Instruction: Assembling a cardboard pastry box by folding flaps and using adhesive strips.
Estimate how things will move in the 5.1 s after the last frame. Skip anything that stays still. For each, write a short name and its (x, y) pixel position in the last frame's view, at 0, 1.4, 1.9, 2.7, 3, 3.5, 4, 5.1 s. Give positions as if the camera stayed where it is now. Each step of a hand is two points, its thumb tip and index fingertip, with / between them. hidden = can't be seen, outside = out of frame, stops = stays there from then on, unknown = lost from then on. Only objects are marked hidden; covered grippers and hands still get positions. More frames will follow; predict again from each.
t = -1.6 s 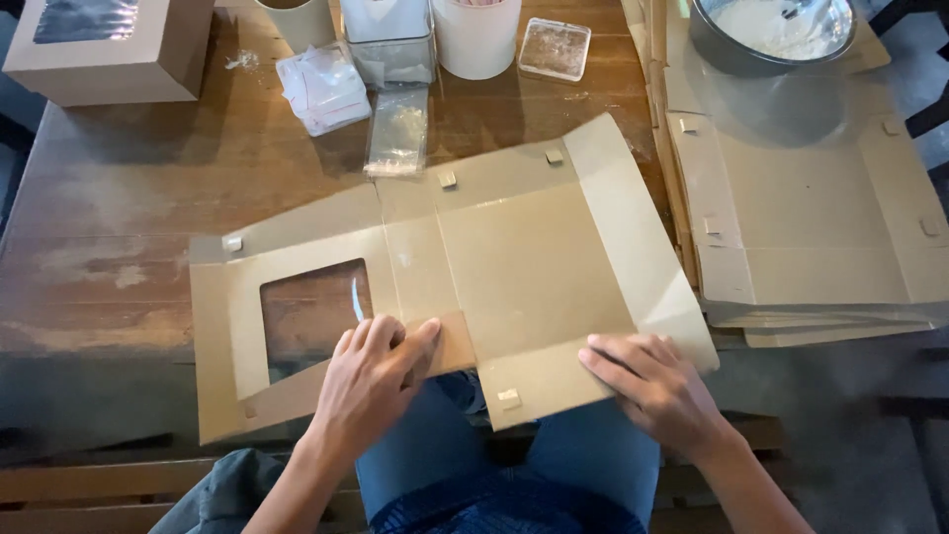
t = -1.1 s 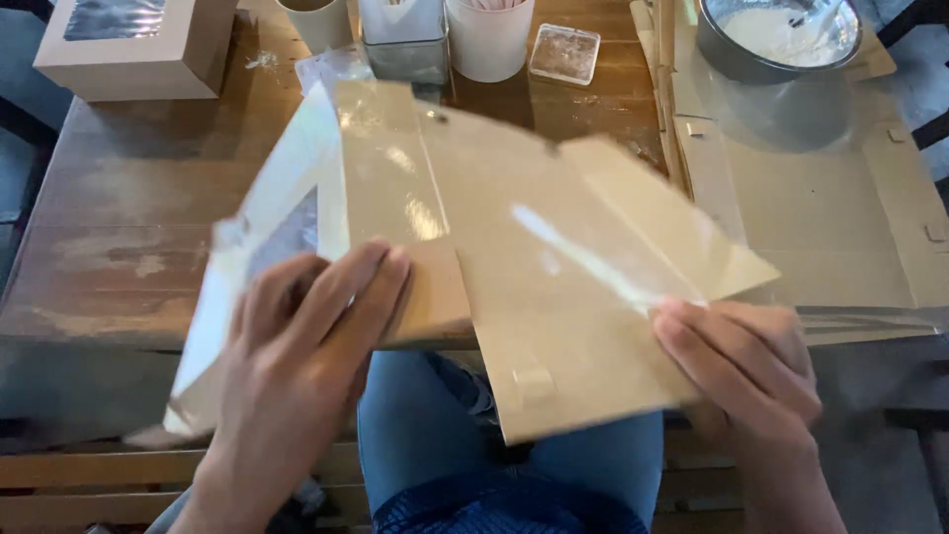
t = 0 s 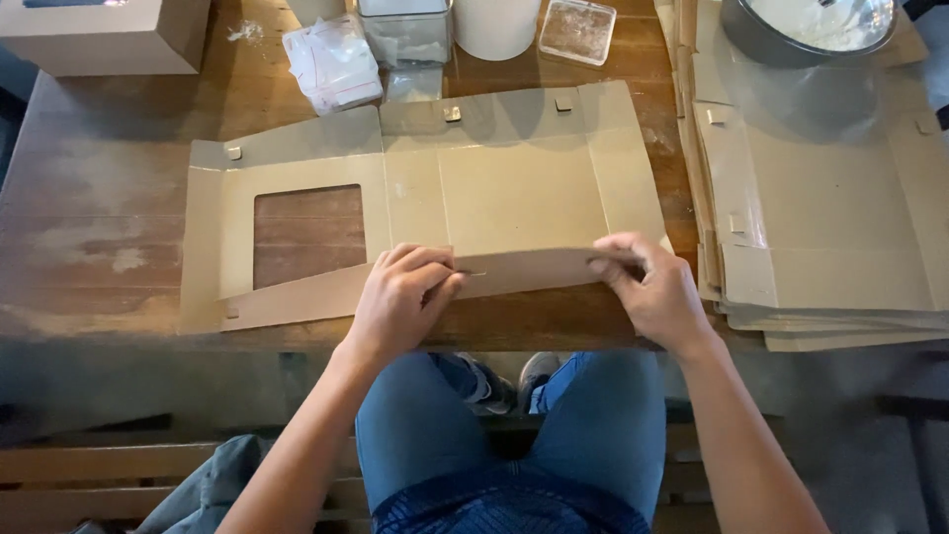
left hand: (467, 278)/(457, 284) (456, 263)/(468, 259) (454, 264)/(466, 256) (457, 263)/(464, 257) (454, 261)/(464, 257) (455, 263)/(463, 258) (454, 262)/(462, 257) (449, 270)/(452, 246)
right hand: (592, 266)/(590, 249) (458, 317)/(453, 299) (596, 298)/(595, 283) (475, 318)/(485, 308) (465, 318)/(465, 296) (601, 298)/(602, 284) (501, 313)/(514, 294) (604, 320)/(618, 281)

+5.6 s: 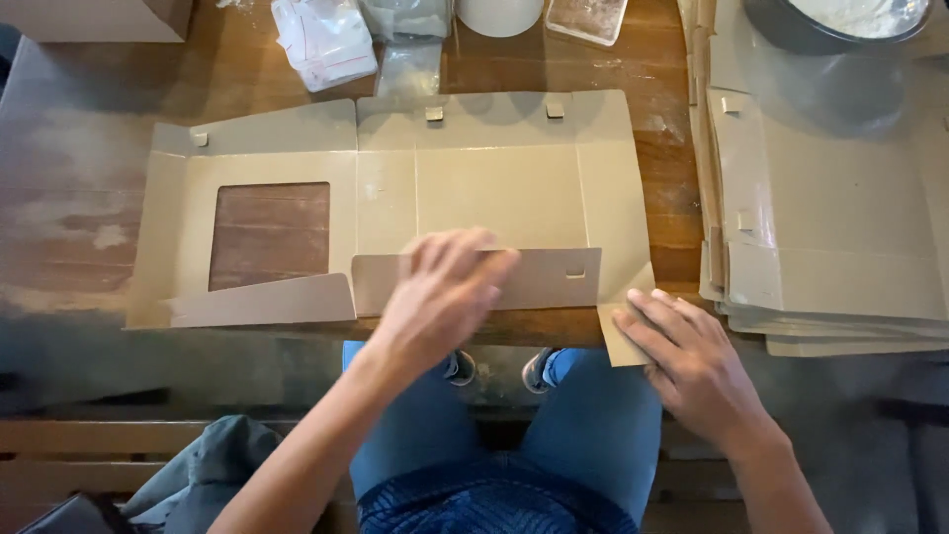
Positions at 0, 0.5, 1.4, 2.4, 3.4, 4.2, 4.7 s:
left hand: (484, 286)/(513, 258) (579, 290)/(581, 277) (583, 285)/(602, 265) stops
right hand: (644, 356)/(620, 314) (634, 290)/(645, 246) (623, 280)/(629, 248) (651, 275)/(642, 256) (634, 325)/(640, 328) (609, 331)/(610, 328) (658, 320)/(660, 315)

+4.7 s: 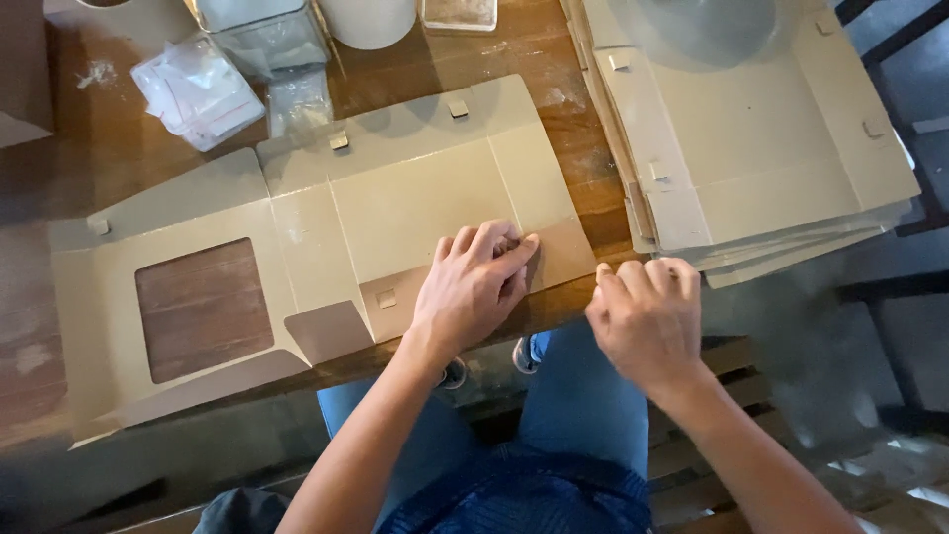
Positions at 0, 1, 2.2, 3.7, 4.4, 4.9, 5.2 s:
left hand: (520, 274)/(533, 250) (519, 274)/(531, 254) (540, 215)/(518, 177) (500, 168)/(500, 165) stops
right hand: (601, 286)/(602, 280) (575, 294)/(584, 276) (514, 86)/(501, 48) (526, 146)/(512, 145) (523, 133)/(515, 138) (539, 140)/(518, 130) (542, 142)/(522, 128)

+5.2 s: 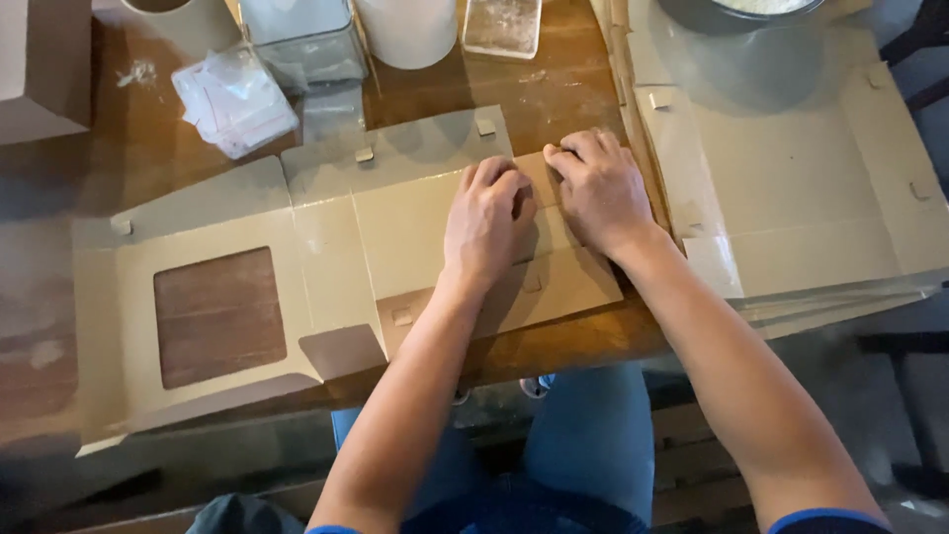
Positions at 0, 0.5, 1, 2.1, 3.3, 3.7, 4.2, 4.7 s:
unfolded cardboard pastry box with window: (351, 267) (351, 266) (349, 267) (367, 280) (384, 282) (386, 281) (385, 281) (379, 285)
left hand: (526, 200)/(525, 191) (521, 194)/(513, 190) (519, 193)/(505, 185) (535, 197)/(527, 185) (448, 209)/(449, 203) (436, 244)/(444, 220) (390, 246)/(389, 234) (391, 251)/(382, 230)
right hand: (572, 175)/(552, 160) (526, 166)/(521, 174) (583, 160)/(569, 162) (557, 178)/(562, 170) (558, 173)/(559, 144) (566, 183)/(543, 168) (530, 202)/(513, 191) (422, 218)/(419, 217)

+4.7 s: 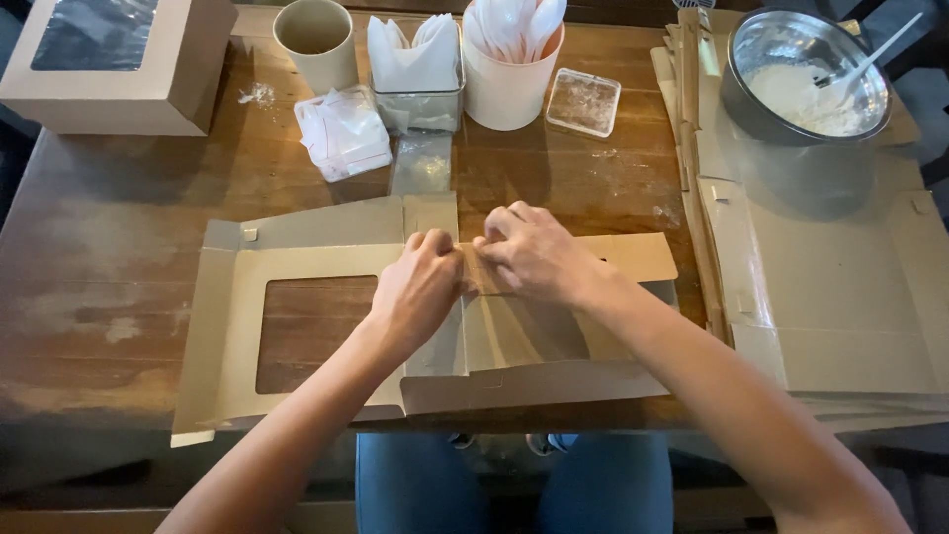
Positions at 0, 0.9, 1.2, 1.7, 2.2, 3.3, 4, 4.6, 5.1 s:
unfolded cardboard pastry box with window: (442, 317) (444, 316) (444, 311) (444, 314) (445, 309) (442, 321) (439, 321) (440, 327) (448, 342)
left hand: (459, 287)/(454, 267) (461, 286)/(452, 269) (459, 288)/(453, 274) (443, 283)/(452, 273) (433, 269)/(439, 181) (412, 286)/(420, 272) (413, 318)/(416, 285) (423, 343)/(424, 298) (436, 360)/(437, 310)
right hand: (493, 261)/(489, 260) (629, 252)/(614, 256) (579, 260)/(577, 259) (501, 255)/(493, 257) (588, 274)/(587, 252) (504, 289)/(487, 264) (446, 271)/(431, 264) (444, 275)/(443, 266) (454, 301)/(462, 264)

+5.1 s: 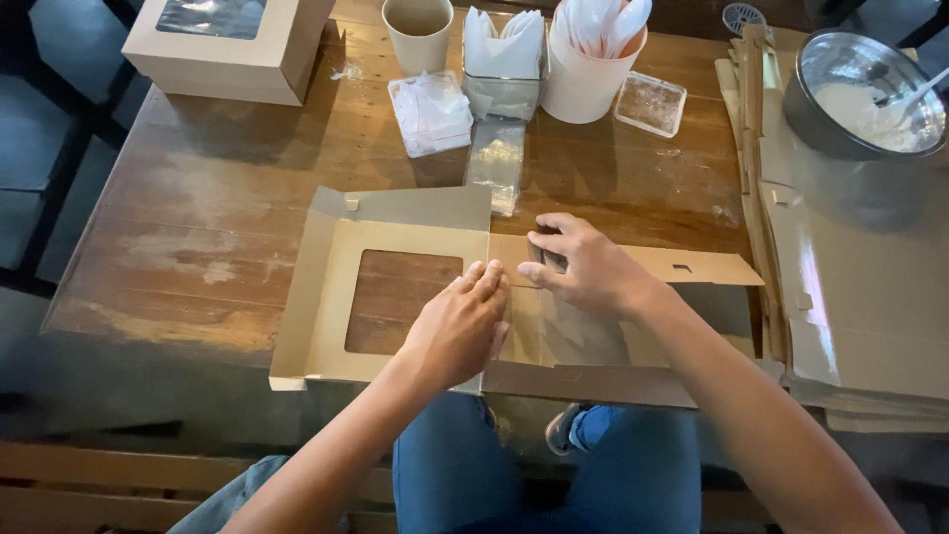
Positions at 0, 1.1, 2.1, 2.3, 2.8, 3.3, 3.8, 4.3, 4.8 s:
unfolded cardboard pastry box with window: (516, 311) (516, 308) (505, 310) (504, 308) (505, 310) (497, 304) (501, 307) stops
left hand: (504, 326)/(507, 281) (507, 328)/(508, 285) (444, 256)/(432, 196) (429, 228)/(430, 220) (406, 211)/(387, 217) (410, 228)/(373, 189) (412, 221)/(368, 137) (367, 219)/(314, 160) (361, 222)/(297, 161)
right hand: (528, 272)/(532, 241) (508, 264)/(512, 246) (502, 256)/(509, 248) (498, 257)/(510, 248) (503, 255)/(509, 247) (502, 256)/(507, 243) (494, 257)/(479, 244) (497, 249)/(477, 234) (432, 223)/(405, 218)

